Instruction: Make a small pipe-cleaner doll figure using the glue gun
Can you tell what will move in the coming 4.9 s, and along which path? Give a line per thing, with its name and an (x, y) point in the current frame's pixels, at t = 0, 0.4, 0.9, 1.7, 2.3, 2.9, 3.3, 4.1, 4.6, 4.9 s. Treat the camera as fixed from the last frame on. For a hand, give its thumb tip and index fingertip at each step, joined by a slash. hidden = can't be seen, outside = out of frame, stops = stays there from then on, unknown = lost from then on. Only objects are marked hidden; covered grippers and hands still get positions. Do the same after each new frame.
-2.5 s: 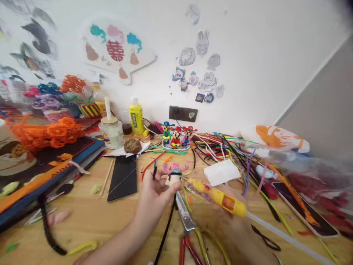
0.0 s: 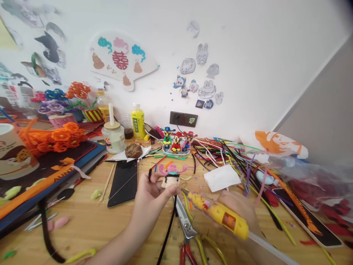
pipe-cleaner doll head with pink hat: (171, 177) (181, 186) (193, 214) (190, 198) (193, 202) (195, 202) stops
yellow hot glue gun: (220, 213) (206, 196) (221, 197) stops
short black pipe cleaner: (150, 174) (162, 178) (189, 203) (197, 206) stops
left hand: (177, 184)/(156, 183) (185, 194)/(168, 185) (195, 226)/(196, 212) (197, 212)/(191, 187) (198, 212)/(192, 190) (195, 204)/(194, 189) (193, 203)/(193, 188) (194, 202)/(193, 190) (193, 201)/(192, 189) (189, 201)/(190, 188)
right hand: (209, 216)/(218, 211) (224, 201)/(212, 193) (198, 206)/(195, 206) (209, 207)/(206, 209) (207, 208)/(204, 208) (207, 203)/(205, 205) (205, 203)/(205, 205) (204, 205)/(206, 207) (204, 206)/(204, 206) (206, 205)/(203, 207)

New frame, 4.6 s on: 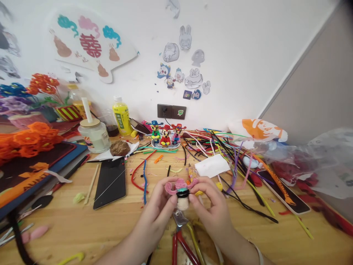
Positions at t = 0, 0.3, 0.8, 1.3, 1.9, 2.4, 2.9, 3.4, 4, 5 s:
pipe-cleaner doll head with pink hat: (182, 193) (181, 192) (183, 192) (183, 193) (183, 191) (186, 187) (185, 187) (185, 187) (185, 183) (247, 156)
left hand: (179, 193)/(178, 181) (176, 193)/(177, 180) (177, 195)/(179, 182) (174, 193)/(179, 181) (166, 186)/(180, 179) (165, 192)/(178, 179) (169, 198)/(179, 181) (169, 200)/(181, 181) (169, 184)/(178, 181) (174, 186)/(174, 198)
right hand: (192, 196)/(191, 196) (192, 195)/(190, 197) (193, 195)/(192, 197) (193, 194)/(194, 197) (192, 192)/(194, 194) (197, 188)/(197, 183) (191, 195)/(192, 183) (190, 195)/(192, 185) (192, 186)/(191, 180) (253, 154)/(252, 155)

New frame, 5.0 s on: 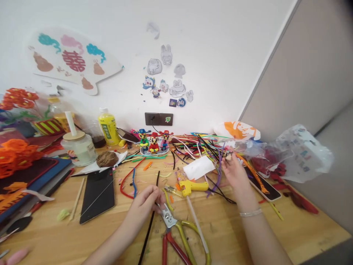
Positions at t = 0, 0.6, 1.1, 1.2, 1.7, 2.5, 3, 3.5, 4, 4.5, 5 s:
pipe-cleaner doll head with pink hat: (227, 155) (248, 160) (227, 160) (224, 160) (229, 160) (253, 162) (173, 187) (172, 188) (174, 184) (181, 177) (174, 184)
left hand: (162, 190)/(162, 202) (166, 192)/(165, 203) (166, 194)/(166, 205) (166, 193)/(165, 205) (169, 194)/(167, 206) (170, 196)/(168, 209) (164, 190)/(167, 184) (159, 186)/(160, 194) (177, 206)/(174, 200) (148, 183)/(145, 192) (159, 184)/(162, 183)
right hand: (232, 153)/(231, 155) (253, 161)/(250, 161) (231, 157)/(230, 157) (227, 157)/(226, 158) (232, 157)/(231, 159) (256, 158)/(257, 160) (177, 191)/(180, 173) (175, 195)/(174, 182) (177, 190)/(177, 180) (185, 181)/(186, 174) (177, 192)/(177, 182)

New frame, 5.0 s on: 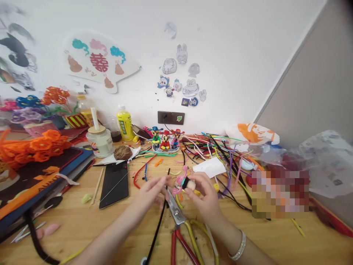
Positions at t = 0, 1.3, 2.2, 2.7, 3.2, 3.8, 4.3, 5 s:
pipe-cleaner doll head with pink hat: (185, 182) (194, 174) (181, 190) stops
left hand: (171, 180)/(173, 179) (163, 182)/(166, 191) (179, 189)/(177, 190) (180, 190)/(177, 190) (181, 191)/(178, 190) (182, 193)/(177, 191) (183, 195)/(178, 191) (182, 199)/(177, 195)
right hand: (187, 190)/(187, 180) (198, 180)/(199, 171) (184, 197)/(184, 186) (185, 198)/(183, 185) (186, 197)/(184, 187) (187, 198)/(185, 188) (187, 197)/(184, 187) (186, 199)/(182, 190)

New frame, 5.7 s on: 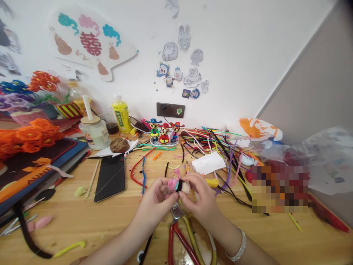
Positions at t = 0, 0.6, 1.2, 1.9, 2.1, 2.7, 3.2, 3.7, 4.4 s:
pipe-cleaner doll head with pink hat: (178, 185) (183, 174) (192, 169) (198, 165) (195, 162) (197, 149) (159, 166) (145, 161) (164, 175)
long black pipe cleaner: (148, 243) (148, 243) (148, 243) (148, 243) (148, 243) (148, 243) (148, 243) (163, 199) (174, 183)
left hand: (183, 193)/(175, 186) (176, 189)/(173, 180) (185, 200)/(180, 197) (176, 186)/(172, 196) (176, 185)/(171, 194) (164, 175)/(162, 183) (167, 173)/(168, 168) (154, 165)/(153, 163) (169, 183)/(169, 170)
right hand: (184, 193)/(182, 181) (191, 174)/(189, 168) (190, 174)/(191, 177) (205, 160)/(197, 155) (200, 164)/(193, 162) (195, 152)/(198, 152) (166, 161)/(165, 170) (160, 176)/(158, 177) (178, 182)/(178, 184)

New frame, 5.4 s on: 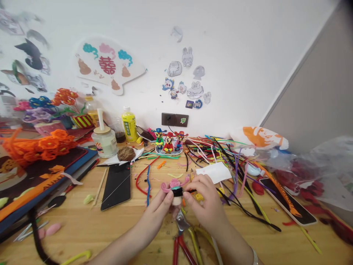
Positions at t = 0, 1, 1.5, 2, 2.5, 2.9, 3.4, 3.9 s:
pipe-cleaner doll head with pink hat: (176, 191) (178, 197) (177, 190) (164, 176) (157, 177) (157, 177) (157, 176) (159, 174)
long black pipe cleaner: (190, 191) (193, 195) (192, 195) (189, 194) (179, 187) (211, 206) (215, 187) (175, 175)
left hand: (175, 191)/(180, 195) (176, 197)/(180, 210) (177, 196)/(180, 185) (167, 181)/(169, 177) (174, 192)/(174, 198) (174, 193)/(173, 195) (172, 191)/(172, 199) (161, 180)/(163, 185)
right hand: (186, 192)/(185, 193) (187, 199)/(187, 201) (186, 194)/(185, 198) (189, 191)/(187, 196) (184, 188)/(177, 187) (178, 189)/(175, 195) (177, 191)/(179, 194) (187, 225)/(185, 200)

